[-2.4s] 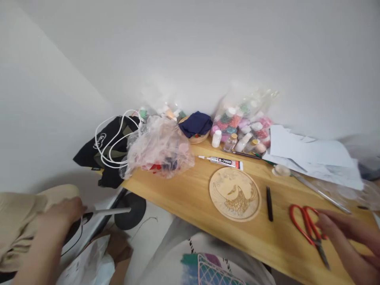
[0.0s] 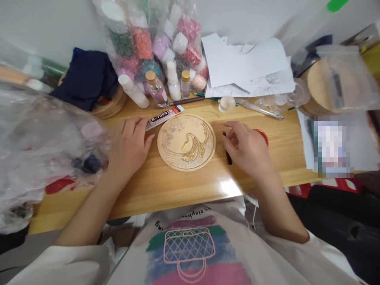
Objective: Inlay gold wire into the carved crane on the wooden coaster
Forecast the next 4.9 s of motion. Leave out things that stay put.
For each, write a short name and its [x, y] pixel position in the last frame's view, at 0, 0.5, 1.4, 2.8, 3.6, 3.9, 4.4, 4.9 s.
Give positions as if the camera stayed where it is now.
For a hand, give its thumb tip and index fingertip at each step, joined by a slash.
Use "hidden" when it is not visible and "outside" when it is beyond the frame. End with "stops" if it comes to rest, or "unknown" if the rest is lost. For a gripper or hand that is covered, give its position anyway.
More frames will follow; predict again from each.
B-7000 glue tube: [159, 118] [154, 123] [152, 120] stops
black tweezers: [227, 150] [227, 150] [227, 150] [227, 150] [227, 150] [227, 150] [231, 150] [202, 190]
thin gold wire: hidden hidden hidden [216, 163] [219, 173] [201, 181] [195, 165] [197, 168]
left hand: [152, 134]/[147, 119] [143, 132]/[143, 125] [142, 128]/[141, 123] [213, 169]/[212, 177] [214, 175]/[214, 180] [195, 182]/[196, 185] [190, 165]/[188, 170] [195, 168]/[192, 171]
right hand: [225, 137]/[222, 126] [232, 136]/[228, 132] [205, 114]/[203, 113] [215, 170]/[217, 165] [222, 177]/[222, 175] [221, 161]/[223, 162] [232, 144]/[225, 134] [204, 189]/[201, 172]

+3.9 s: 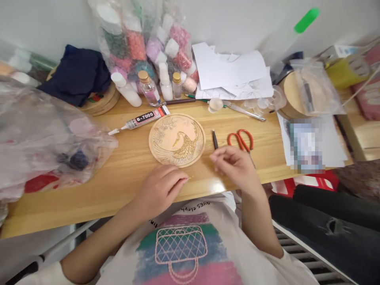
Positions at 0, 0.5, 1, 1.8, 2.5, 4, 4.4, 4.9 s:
round wooden coaster with crane design: [177, 140] [177, 140] [177, 140] [177, 140] [186, 143] stops
black tweezers: [215, 142] [219, 148] [190, 181] [218, 170] [210, 181] [191, 184] [191, 184] [208, 179]
thin gold wire: [191, 177] [185, 162] [187, 165] [183, 166] [181, 164] [182, 167] [178, 167] [179, 166]
left hand: [185, 178]/[186, 181] [181, 161]/[179, 167] [185, 164]/[183, 168] [179, 167]/[178, 169] [177, 163]/[176, 166] [179, 167]/[177, 169] [173, 169]/[173, 171] [173, 170]/[176, 173]
right hand: [210, 158]/[212, 159] [220, 142]/[214, 133] [193, 184]/[191, 167] [207, 166]/[199, 160] [203, 179]/[196, 170] [188, 183]/[183, 172] [187, 183]/[182, 172] [203, 177]/[202, 166]

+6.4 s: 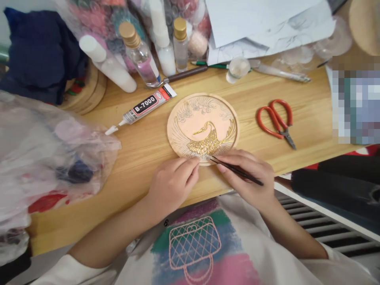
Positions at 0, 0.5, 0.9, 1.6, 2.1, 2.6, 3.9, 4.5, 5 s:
black tweezers: [237, 170] [251, 160] [250, 156] [253, 158] [254, 160] [247, 161] [245, 137] [243, 136] [242, 136]
thin gold wire: [201, 159] [207, 158] [217, 153] [214, 151] stops
left hand: [196, 165]/[200, 163] [201, 166]/[205, 164] [212, 163]/[216, 159] [209, 161]/[212, 155] stops
right hand: [219, 168]/[214, 161] [229, 160]/[226, 153] [231, 155]/[230, 147] [233, 157]/[232, 149] [233, 156]/[230, 151] [228, 156]/[225, 154] [232, 148]/[224, 152] stops

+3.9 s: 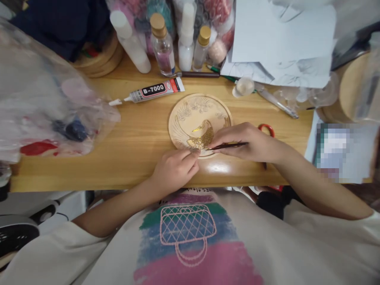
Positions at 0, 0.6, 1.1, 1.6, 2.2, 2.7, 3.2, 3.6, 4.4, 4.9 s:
black tweezers: [227, 146] [227, 145] [225, 145] [224, 144] [225, 143] [225, 144] [227, 144] [243, 150] [223, 165] [221, 165]
right hand: [215, 152]/[208, 153] [215, 150]/[209, 153] [215, 151]/[209, 154] [214, 150]/[209, 154] [212, 150]/[209, 153] [212, 152]/[211, 153] [212, 152]/[212, 153] [223, 151]/[220, 146] [210, 159]/[208, 156] [210, 158]/[206, 154]

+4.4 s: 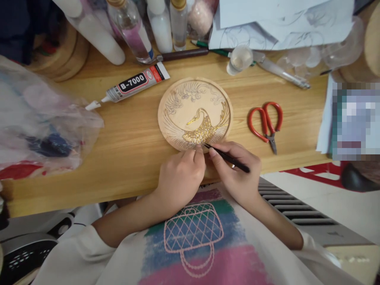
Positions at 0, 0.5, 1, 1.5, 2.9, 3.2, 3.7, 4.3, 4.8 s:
round wooden coaster with crane design: [195, 115] [195, 115] [195, 115] [195, 115] [195, 115] [195, 115] [195, 115] [199, 123] [198, 136]
black tweezers: [227, 157] [225, 158] [224, 159] [223, 160] [220, 161] [219, 161] [221, 162] [236, 143] [236, 132]
left hand: [195, 156]/[198, 149] [194, 154]/[198, 150] [195, 153]/[198, 151] [196, 155]/[198, 150] [199, 130]/[193, 134] [199, 129]/[194, 132] [200, 127]/[197, 134] [185, 135]/[187, 137] [209, 137]/[207, 139]
right hand: [212, 152]/[209, 149] [211, 151]/[207, 148] [209, 153]/[206, 150] [209, 154]/[205, 151] [210, 154]/[203, 152] [210, 154]/[202, 152] [210, 156]/[207, 151] [228, 139]/[227, 128] [227, 126]/[221, 122]

